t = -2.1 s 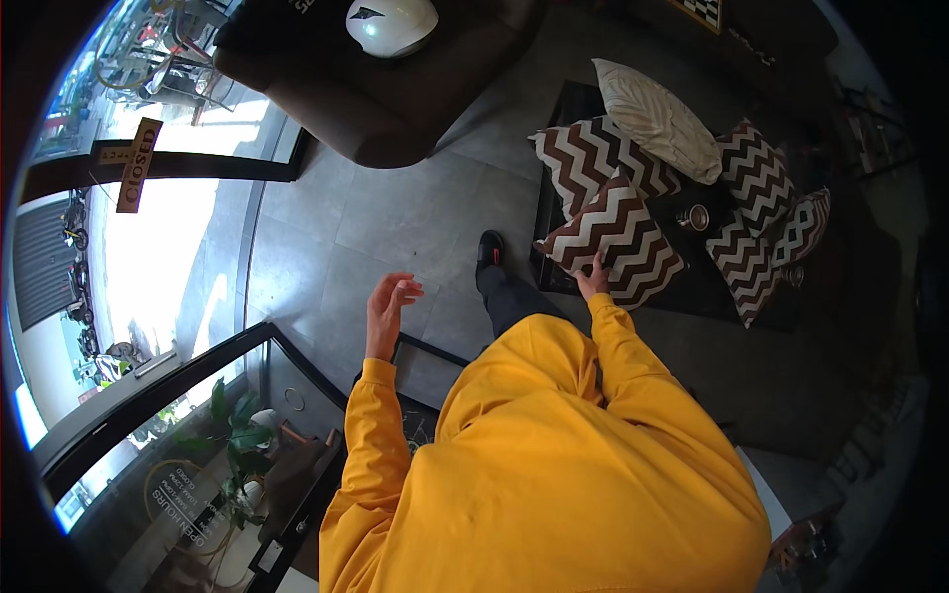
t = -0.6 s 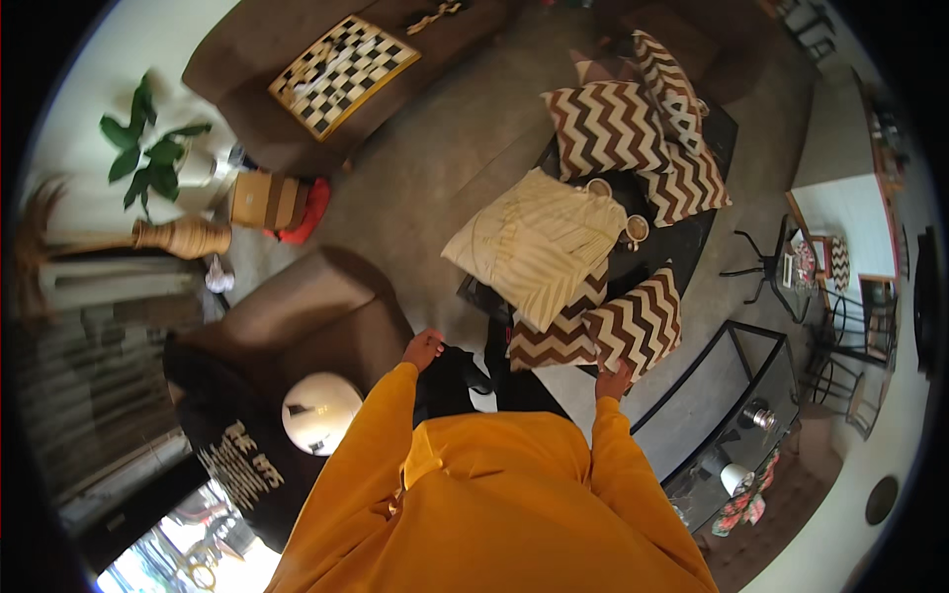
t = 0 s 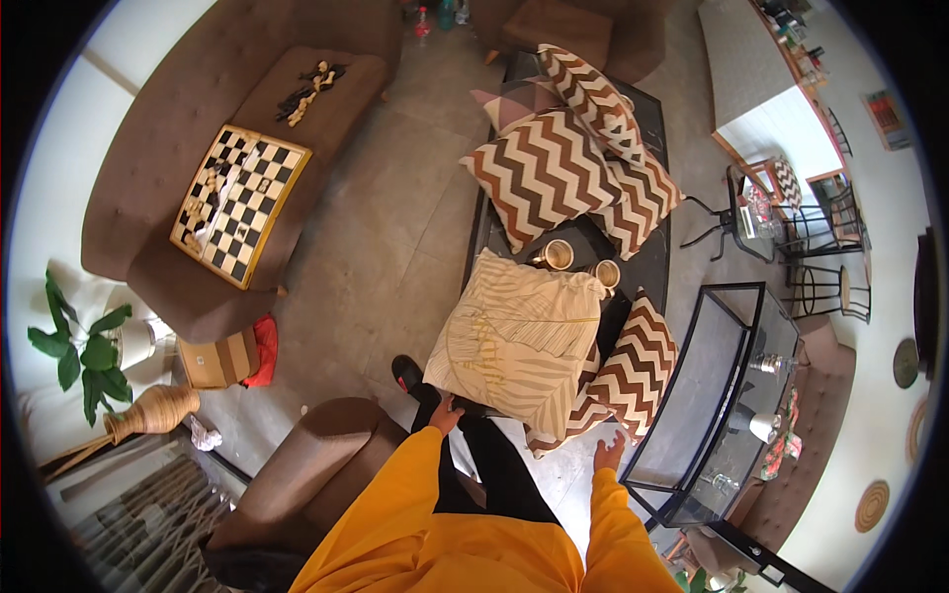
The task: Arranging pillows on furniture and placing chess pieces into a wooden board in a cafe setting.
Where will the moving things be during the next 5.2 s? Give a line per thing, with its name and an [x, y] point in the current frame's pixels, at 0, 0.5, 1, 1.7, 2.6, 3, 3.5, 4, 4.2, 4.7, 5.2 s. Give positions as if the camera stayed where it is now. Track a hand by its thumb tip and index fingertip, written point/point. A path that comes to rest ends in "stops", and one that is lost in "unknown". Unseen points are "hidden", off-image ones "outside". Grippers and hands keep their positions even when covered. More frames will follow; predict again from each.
black marble-top coffee table: [575, 245] [575, 245] [564, 255] [571, 247] [568, 239] [563, 237] [556, 232] [551, 227] [548, 224] [550, 224] [556, 225]
beige leaf-pattern pillow: [517, 341] [517, 341] [517, 341] [513, 334] [501, 323] [490, 317] [477, 307] [466, 298] [461, 294] stops
left hand: [463, 411]/[452, 396] [467, 401]/[452, 381] [463, 396]/[465, 385] [471, 393]/[474, 380] [448, 385]/[453, 371] [438, 375]/[445, 360] [425, 367]/[432, 353] [416, 361]/[423, 349] [412, 353]/[418, 342] [406, 343]/[408, 328] [396, 343]/[393, 331]
right hand: [598, 443]/[616, 431] [563, 439]/[562, 435] [579, 443]/[582, 441] [539, 356]/[594, 330] [530, 349]/[585, 326] [519, 342]/[576, 319] [505, 335]/[566, 312] [493, 328]/[555, 307] [487, 324]/[550, 303] [480, 317]/[545, 298] [479, 316]/[550, 307]

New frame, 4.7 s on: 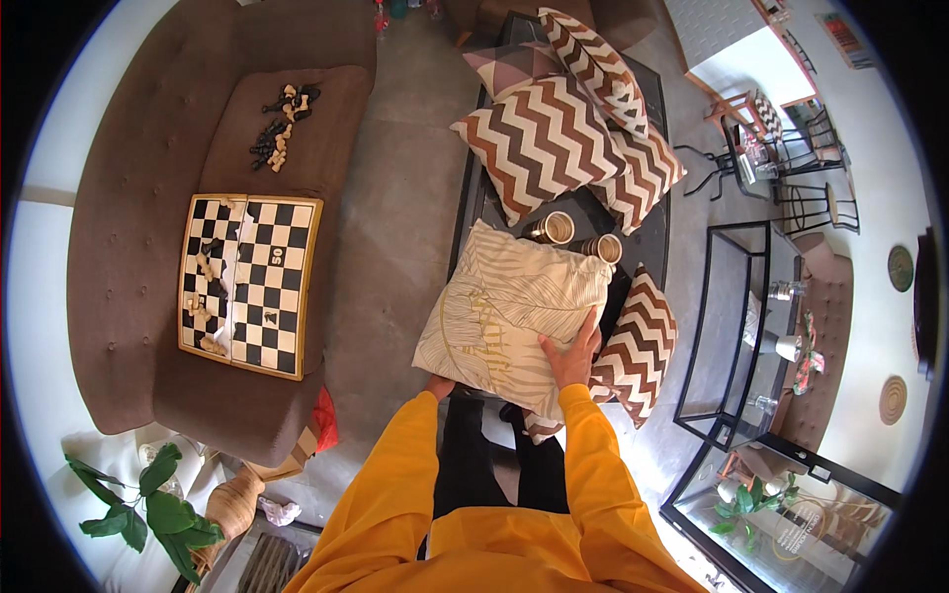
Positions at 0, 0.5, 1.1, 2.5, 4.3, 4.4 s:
black marble-top coffee table: [564, 213] [562, 211] [561, 229] [563, 216] [526, 196] [526, 196]
left hand: [460, 367]/[456, 350] [452, 371]/[444, 358] [465, 369]/[464, 356] [447, 369]/[453, 353] [546, 400]/[546, 372] [547, 400]/[547, 373]

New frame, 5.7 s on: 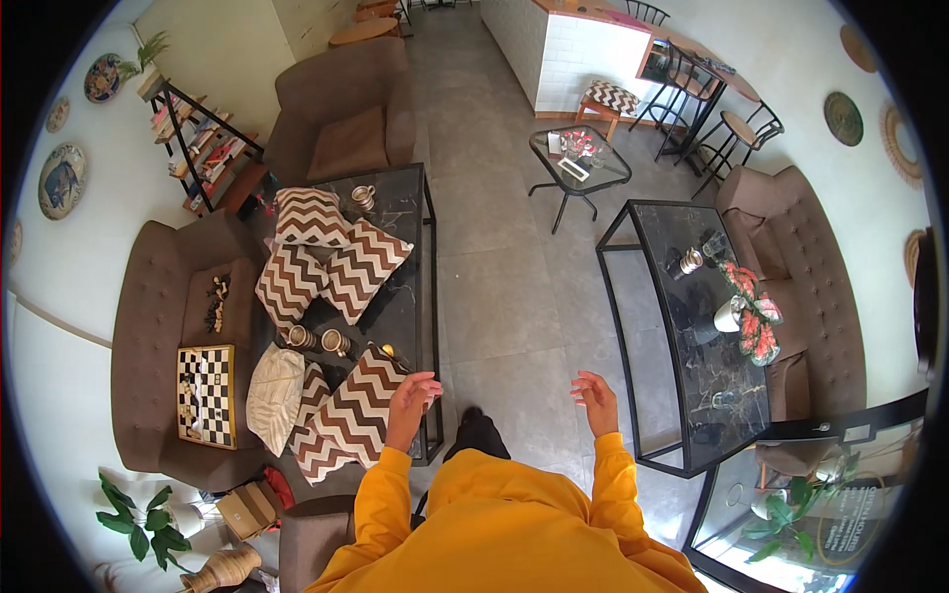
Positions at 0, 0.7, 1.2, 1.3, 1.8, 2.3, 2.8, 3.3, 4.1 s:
black marble-top coffee table: [363, 319] [363, 319] [363, 319] [363, 319] [363, 319] [363, 319] [363, 319] [393, 287] [392, 276]
left hand: [427, 386]/[434, 376] [413, 206]/[420, 204] [406, 176]/[410, 176] [413, 177]/[416, 177] [424, 181]/[427, 182] [423, 186]/[426, 187] [431, 205]/[441, 211] [432, 209]/[441, 213] [438, 209]/[442, 212]
right hand: [586, 386]/[581, 374] [533, 222]/[528, 219] [496, 153]/[490, 154] [491, 143]/[485, 145] [454, 138]/[453, 143] [415, 161]/[413, 164] [390, 184]/[388, 184] stops

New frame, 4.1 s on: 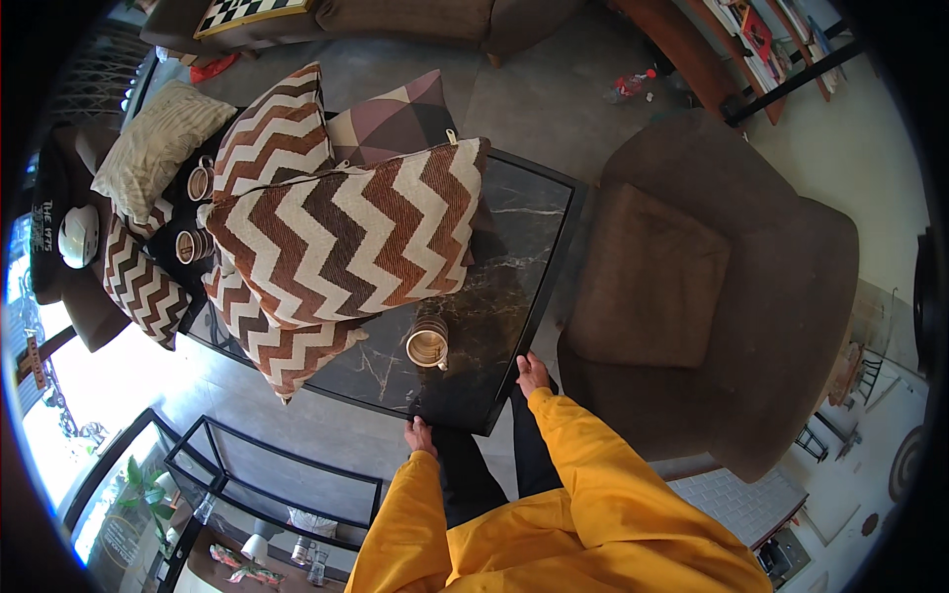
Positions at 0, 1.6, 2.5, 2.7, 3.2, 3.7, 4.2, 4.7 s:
black marble-top coffee table: [371, 289] [376, 285] [368, 278] [366, 276] [356, 277] [321, 234] stops
left hand: [414, 413]/[416, 410] [414, 412]/[418, 412] [413, 406]/[420, 408] [414, 403]/[419, 404] [419, 413]/[415, 407] [414, 428]/[419, 420] [294, 482]/[301, 475] [205, 472]/[211, 464]
right hand: [518, 356]/[527, 347] [519, 353]/[524, 348] [518, 343]/[520, 340] [516, 339]/[521, 339] [506, 362]/[515, 340] [485, 425]/[490, 401] [426, 448]/[423, 440] [250, 432]/[251, 425]

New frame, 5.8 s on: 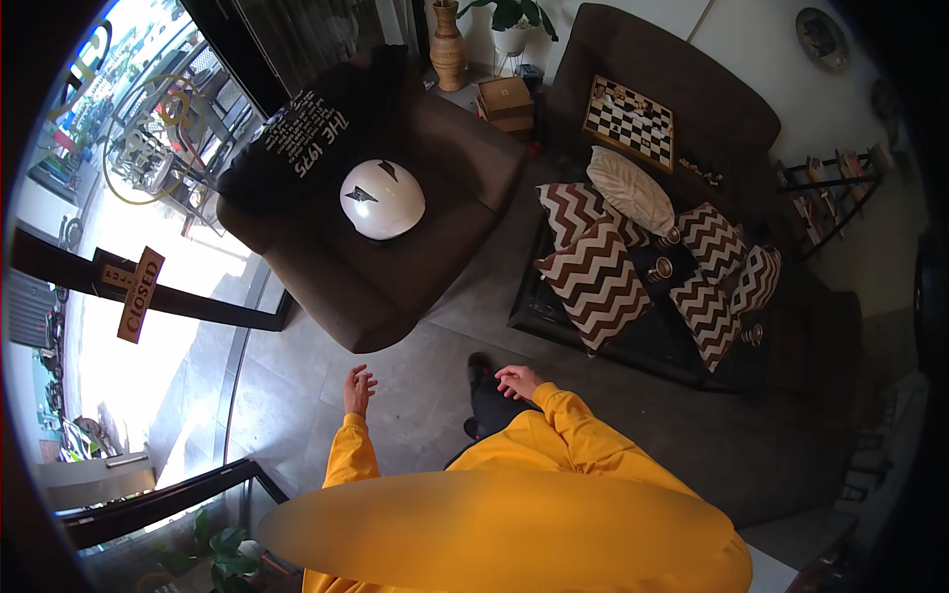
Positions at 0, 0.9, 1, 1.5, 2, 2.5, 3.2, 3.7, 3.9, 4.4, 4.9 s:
brown upholstered armchair: [378, 205] [362, 196] [359, 197] [358, 193] [367, 187] [371, 182] [374, 178] [369, 186] [369, 185] stops
left hand: [363, 372]/[366, 365] [254, 164]/[245, 142] [260, 172]/[252, 141] [258, 171]/[251, 138] [258, 171]/[249, 142] [261, 174]/[247, 147] [264, 174]/[247, 154] [273, 161]/[252, 154] stops
right hand: [501, 378]/[496, 379] [365, 322]/[390, 348] [365, 328]/[380, 356] [371, 332]/[386, 354] [393, 323]/[410, 342] [425, 307]/[441, 324] [433, 302]/[450, 316] [443, 307]/[463, 323] stops

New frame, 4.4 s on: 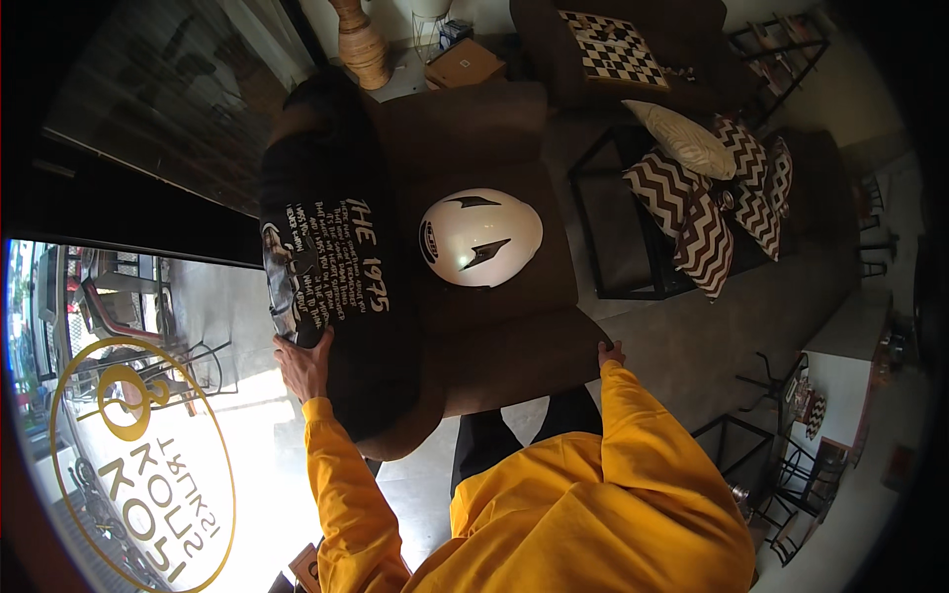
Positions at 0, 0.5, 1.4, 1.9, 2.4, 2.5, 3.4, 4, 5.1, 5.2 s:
brown upholstered armchair: [437, 252] [438, 249] [437, 254] [440, 258] [439, 255] [439, 252] [447, 249] [463, 262] [553, 228] [553, 228]
left hand: [330, 331]/[276, 336] [330, 333]/[276, 340] [322, 330]/[267, 335] [322, 331]/[277, 339] [324, 333]/[273, 339] [324, 333]/[270, 338] [320, 329]/[263, 334] [315, 324]/[261, 326] [619, 280]/[617, 281] [620, 275]/[618, 275]
right hand: [600, 341]/[618, 342] [601, 341]/[618, 340] [588, 359]/[606, 354] [587, 354]/[604, 348] [589, 344]/[605, 337] [589, 345]/[605, 338] [581, 345]/[597, 341] [578, 356]/[593, 345] [682, 315]/[678, 314] [680, 315]/[676, 314]

